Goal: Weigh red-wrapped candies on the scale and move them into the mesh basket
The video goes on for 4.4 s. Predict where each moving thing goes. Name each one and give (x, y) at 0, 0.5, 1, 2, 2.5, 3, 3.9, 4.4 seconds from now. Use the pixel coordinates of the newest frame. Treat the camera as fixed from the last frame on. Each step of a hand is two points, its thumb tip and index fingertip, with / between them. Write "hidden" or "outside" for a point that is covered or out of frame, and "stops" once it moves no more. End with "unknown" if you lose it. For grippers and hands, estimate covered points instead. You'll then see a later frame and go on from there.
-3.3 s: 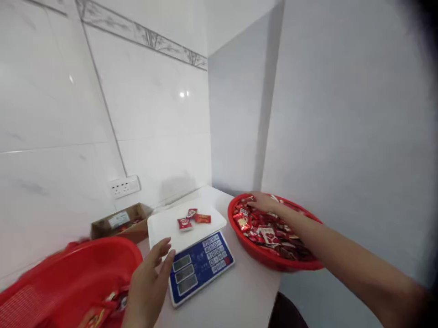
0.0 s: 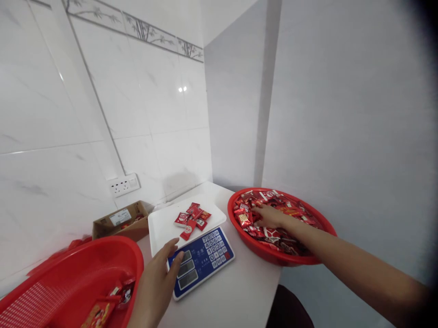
red candy with gold label: hidden hidden hidden hidden (226, 213) (170, 243) (138, 243) (200, 259)
long red and white candy: hidden hidden hidden hidden (229, 204) (180, 236) (165, 243) (165, 243)
left hand: (180, 250)/(179, 239) (179, 250)/(177, 239) (179, 251)/(178, 239) (181, 254)/(180, 240) (195, 250)/(189, 234) (180, 239)/(176, 233) (146, 243)/(143, 240) (204, 264)/(201, 244)
right hand: (256, 224)/(251, 212) (262, 201)/(262, 202) (266, 221)/(256, 208) (242, 225)/(235, 218) (221, 209)/(222, 205) (180, 239)/(174, 225) (195, 214)/(188, 208) (217, 260)/(210, 252)

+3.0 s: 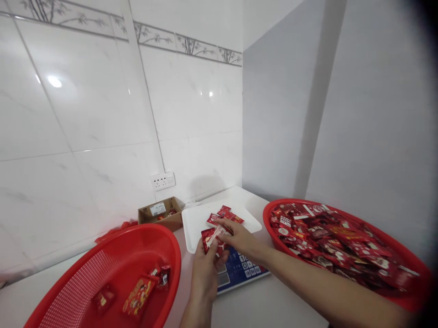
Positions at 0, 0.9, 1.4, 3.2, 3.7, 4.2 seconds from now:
red candy with gold label: (207, 239) (180, 233) (238, 262) hidden hidden hidden
long red and white candy: (217, 234) (205, 233) stops
small red candy: (225, 210) (225, 210) (225, 210) (229, 210) (226, 211) (226, 195)
left hand: (217, 237)/(212, 231) (187, 234)/(184, 231) (244, 267)/(239, 247) (235, 216)/(230, 216) (231, 211)/(229, 206) (232, 200)/(228, 189)
right hand: (217, 237)/(211, 222) (230, 216)/(222, 209) (257, 267)/(247, 257) unknown

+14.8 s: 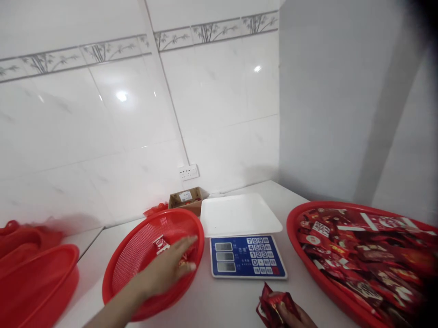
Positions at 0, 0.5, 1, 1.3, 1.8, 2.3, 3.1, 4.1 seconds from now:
red candy with gold label: hidden (265, 307) (244, 262) (230, 222) (228, 218) stops
dark red candy with white emblem: hidden (255, 316) (231, 264) (213, 248) (232, 226) (240, 217) stops
left hand: (188, 241)/(192, 224) (153, 295)/(162, 281) (229, 260)/(234, 256) (214, 248)/(215, 244) (230, 266)/(227, 257) (255, 303)/(255, 288) unknown

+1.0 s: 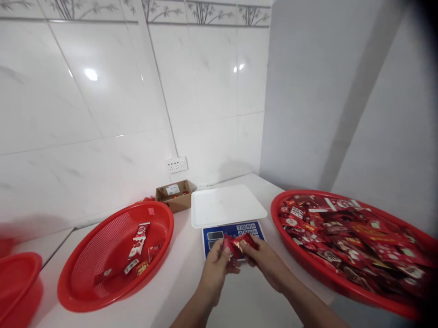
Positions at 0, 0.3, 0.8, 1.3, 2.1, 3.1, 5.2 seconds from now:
red candy with gold label: (240, 246) (224, 211) (222, 207) stops
dark red candy with white emblem: (231, 249) (212, 236) (229, 214) (234, 206) stops
left hand: (230, 245)/(232, 241) (214, 235)/(213, 231) (229, 251)/(224, 243) (251, 281)/(248, 268) unknown
right hand: (237, 240)/(239, 246) (232, 206)/(235, 198) (227, 211)/(227, 210) (242, 200)/(242, 190) (293, 230)/(289, 212) (308, 237)/(298, 231) (341, 268)/(329, 247)

